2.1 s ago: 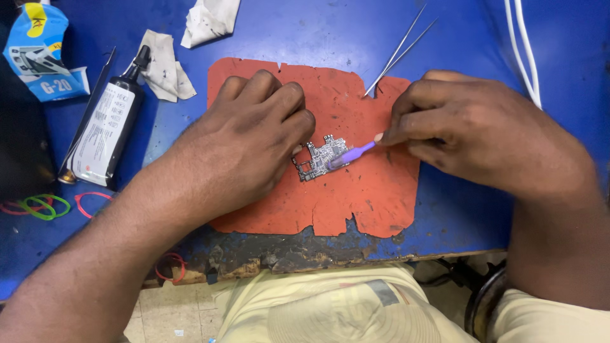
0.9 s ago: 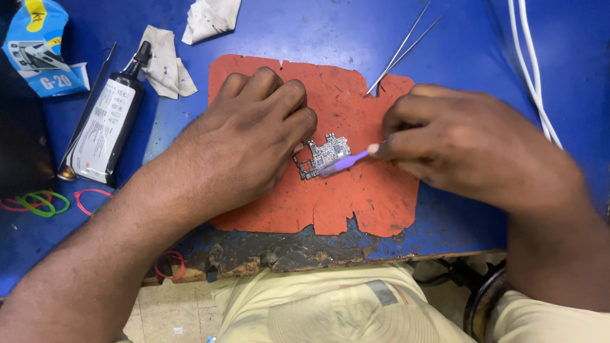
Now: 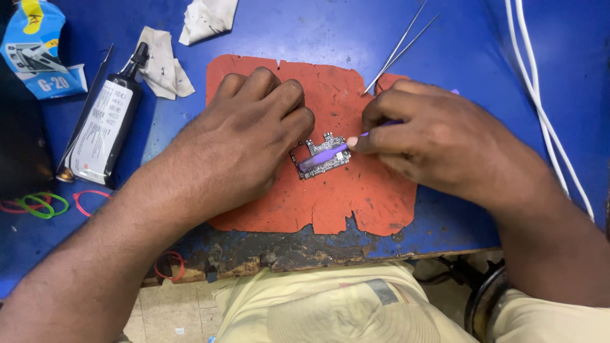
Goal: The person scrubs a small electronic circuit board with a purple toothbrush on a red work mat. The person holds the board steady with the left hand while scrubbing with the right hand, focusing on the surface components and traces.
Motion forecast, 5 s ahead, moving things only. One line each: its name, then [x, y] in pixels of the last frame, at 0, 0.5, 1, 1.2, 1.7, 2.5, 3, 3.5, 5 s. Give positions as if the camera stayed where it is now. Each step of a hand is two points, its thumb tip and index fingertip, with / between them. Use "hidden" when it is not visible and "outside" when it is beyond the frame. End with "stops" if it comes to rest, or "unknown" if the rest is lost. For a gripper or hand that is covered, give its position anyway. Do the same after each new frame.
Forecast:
purple toothbrush: [335, 151] [352, 138] [336, 142] [353, 137] [345, 139] [334, 145] [346, 139] [355, 137] [352, 150]
right hand: [390, 156]/[367, 147] [394, 140]/[373, 133] [386, 146]/[367, 139] [394, 138]/[375, 131] [391, 144]/[371, 136] [385, 147]/[364, 138] [394, 142]/[373, 135] [399, 140]/[380, 133] [401, 152]/[378, 144]

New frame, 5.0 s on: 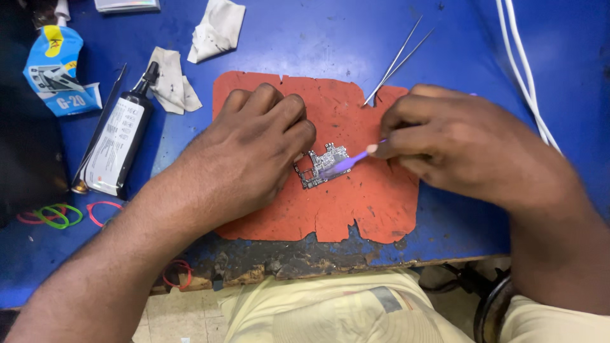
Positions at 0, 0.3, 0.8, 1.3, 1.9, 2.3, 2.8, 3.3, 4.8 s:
purple toothbrush: [354, 160] [359, 156] [345, 154] [338, 157] [340, 155] [336, 154] [344, 155] [354, 151] [349, 166]
right hand: [401, 161]/[378, 154] [403, 157]/[382, 151] [397, 156]/[376, 152] [388, 161]/[368, 154] [391, 158]/[371, 151] [390, 157]/[369, 151] [394, 162]/[370, 153] [397, 152]/[379, 146] [394, 167]/[375, 159]

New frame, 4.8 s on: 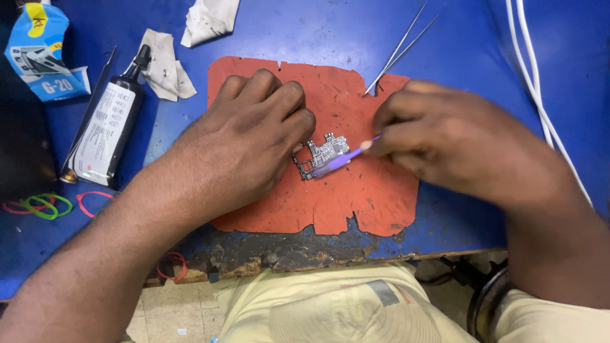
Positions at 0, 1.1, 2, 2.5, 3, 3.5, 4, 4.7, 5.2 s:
purple toothbrush: [349, 156] [349, 136] [342, 142] [351, 136] [331, 148] [350, 142] [350, 141] [366, 137] [338, 153]
right hand: [395, 158]/[377, 149] [392, 138]/[376, 131] [390, 148]/[370, 140] [393, 135]/[376, 129] [383, 153]/[360, 145] [396, 144]/[376, 136] [399, 145]/[379, 136] [408, 141]/[388, 134] [393, 153]/[372, 147]

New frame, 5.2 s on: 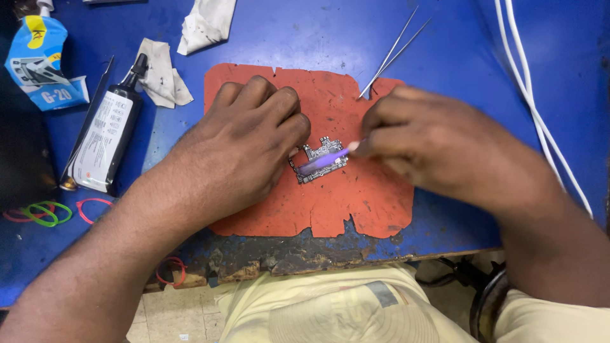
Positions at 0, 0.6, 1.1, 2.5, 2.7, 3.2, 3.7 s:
purple toothbrush: [335, 156] [359, 148] [352, 146] [329, 139] [342, 125] [263, 68] [293, 139]
left hand: [288, 156]/[294, 132] [283, 154]/[292, 131] [282, 153]/[292, 131] [283, 149]/[292, 127] [291, 135]/[311, 83] [272, 113]/[278, 99] [276, 140]/[278, 130]
right hand: [390, 156]/[369, 150] [400, 150]/[380, 142] [402, 149]/[380, 140] [381, 138]/[360, 132] [373, 139]/[386, 124] [371, 114]/[378, 93] [352, 99]/[352, 91]

